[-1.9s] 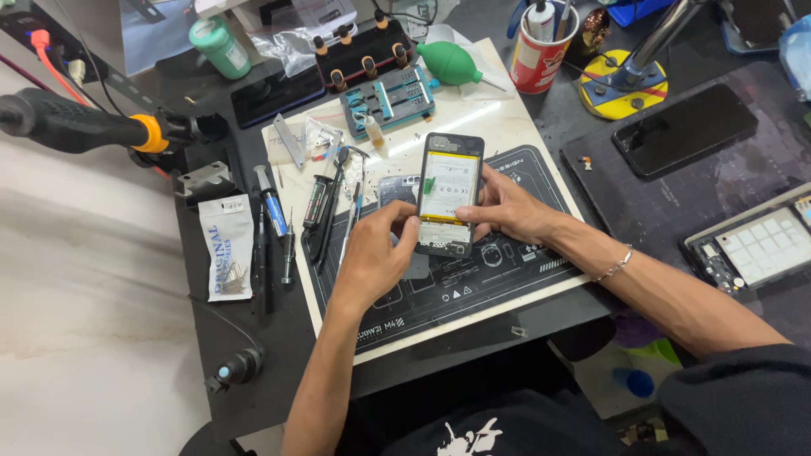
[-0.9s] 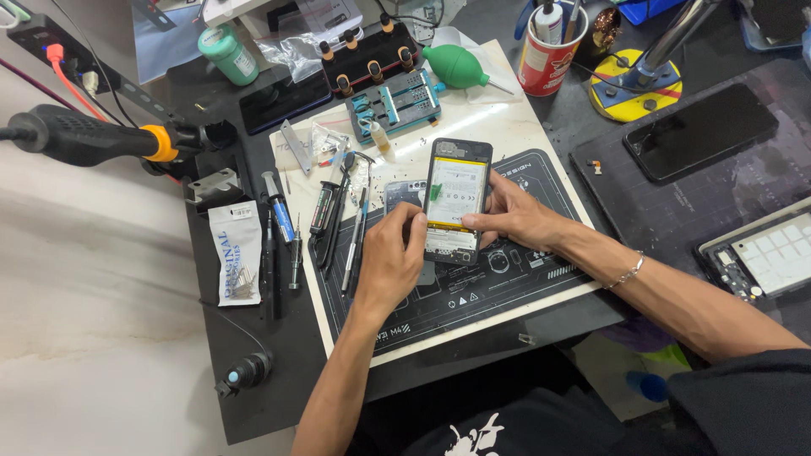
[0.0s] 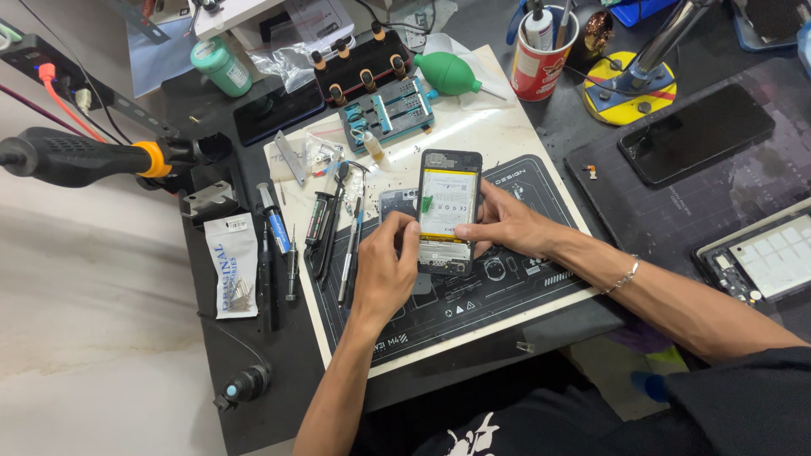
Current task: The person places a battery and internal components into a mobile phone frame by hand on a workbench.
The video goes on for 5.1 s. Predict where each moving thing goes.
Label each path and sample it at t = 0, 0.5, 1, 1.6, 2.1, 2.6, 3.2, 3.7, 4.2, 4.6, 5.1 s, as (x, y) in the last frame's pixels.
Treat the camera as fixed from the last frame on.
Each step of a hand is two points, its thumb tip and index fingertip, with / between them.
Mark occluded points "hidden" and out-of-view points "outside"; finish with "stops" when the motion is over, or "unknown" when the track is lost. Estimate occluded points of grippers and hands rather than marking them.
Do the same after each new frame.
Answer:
left hand: (414, 223)/(414, 231) (413, 232)/(418, 218) (414, 222)/(414, 235) (422, 235)/(422, 231) (419, 226)/(417, 236) (418, 235)/(414, 215) (419, 231)/(416, 206) (421, 232)/(420, 201) (420, 232)/(419, 222) (419, 225)/(419, 236) (419, 232)/(421, 223)

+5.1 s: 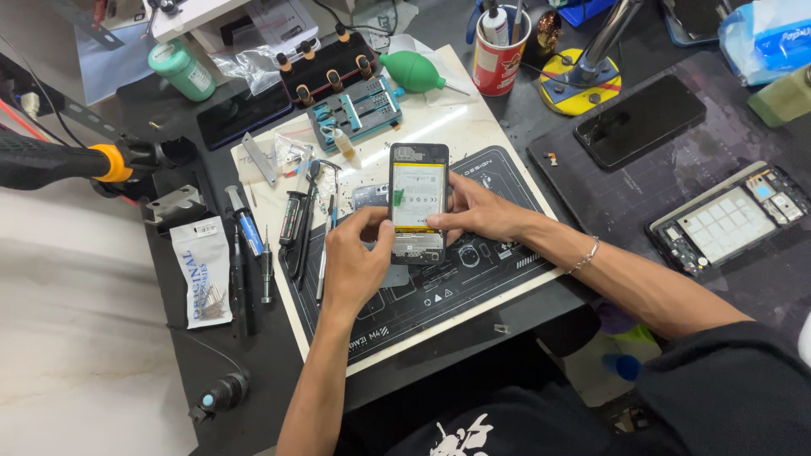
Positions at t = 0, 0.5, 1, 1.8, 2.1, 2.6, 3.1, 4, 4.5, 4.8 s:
left hand: (389, 221)/(391, 213) (388, 213)/(387, 226) (385, 220)/(386, 213) (383, 216)/(386, 216) stops

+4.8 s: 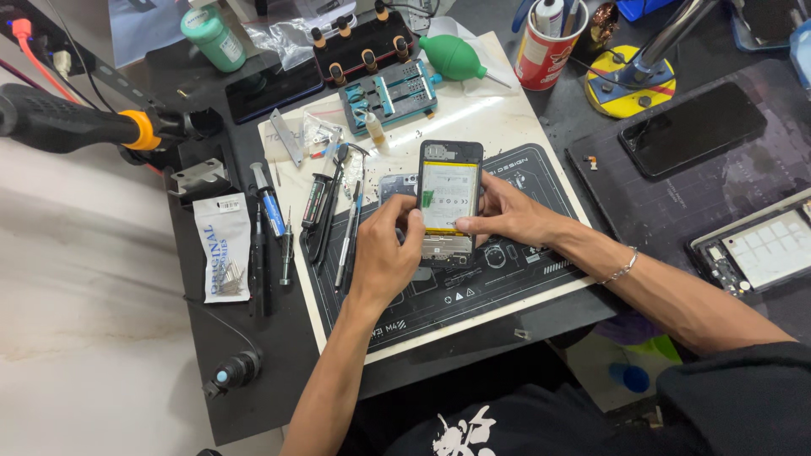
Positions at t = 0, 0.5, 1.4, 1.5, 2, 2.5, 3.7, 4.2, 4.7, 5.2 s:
left hand: (417, 211)/(420, 211) (414, 212)/(416, 196) (415, 203)/(413, 213) (416, 211)/(418, 206) (415, 212)/(415, 213) (413, 206)/(414, 212) (413, 211)/(414, 202) stops

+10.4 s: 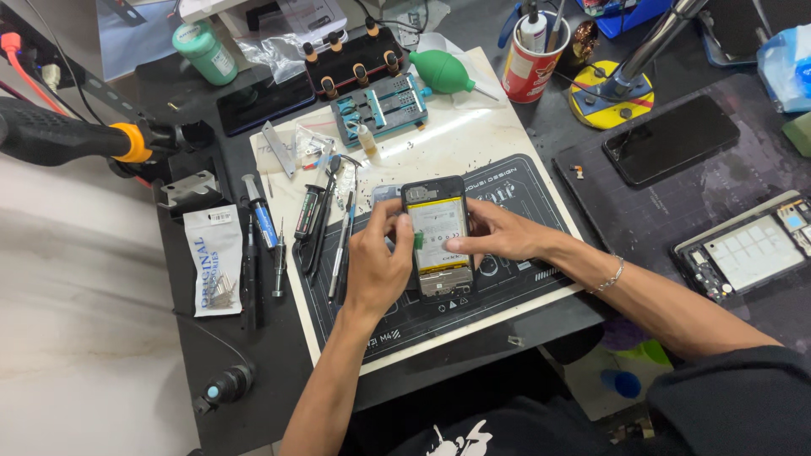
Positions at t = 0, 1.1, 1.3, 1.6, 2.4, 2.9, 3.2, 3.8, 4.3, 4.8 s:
open phone frame with exposed battery: (438, 237) (441, 234) (437, 234) (439, 236) (449, 245) (452, 247) (451, 245) (448, 244) (446, 249) (448, 251)
left hand: (406, 216)/(406, 204) (402, 215)/(405, 198) (409, 221)/(410, 204) (396, 211)/(411, 212) (417, 228)/(416, 188) (417, 214)/(418, 193) (407, 249)/(409, 198) (408, 223)/(409, 191) (410, 218)/(413, 192) (411, 227)/(417, 194)
right hand: (451, 246)/(436, 217) (454, 243)/(438, 214) (455, 245)/(438, 212) (452, 239)/(435, 218) (454, 227)/(445, 226) (455, 230)/(445, 230) (455, 226)/(451, 230) (451, 225)/(443, 229) (449, 233)/(443, 233) (449, 233)/(439, 233)

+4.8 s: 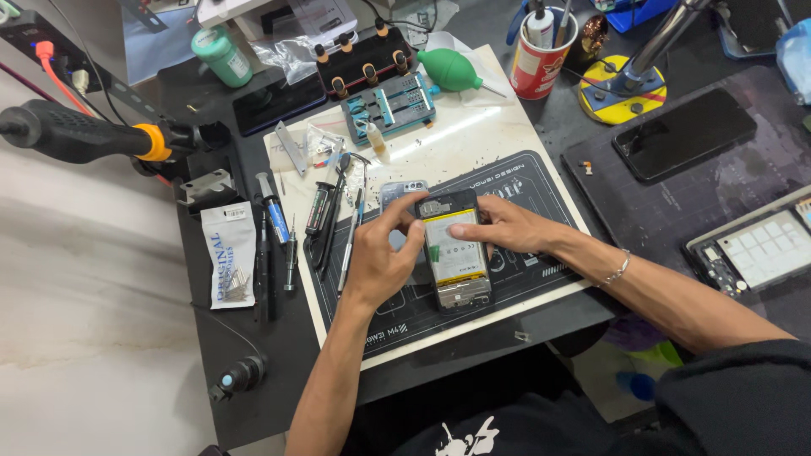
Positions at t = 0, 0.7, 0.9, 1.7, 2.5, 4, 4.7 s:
left hand: (418, 225)/(424, 193) (423, 215)/(427, 193) (420, 212)/(426, 193) (422, 231)/(424, 203) (412, 216)/(425, 208) (424, 229)/(429, 200) (411, 222)/(420, 210)
right hand: (456, 232)/(447, 232) (459, 233)/(449, 233) (459, 232)/(450, 233) (457, 235)/(446, 235) (452, 239)/(445, 238) (459, 237)/(444, 213) (453, 244)/(439, 222)

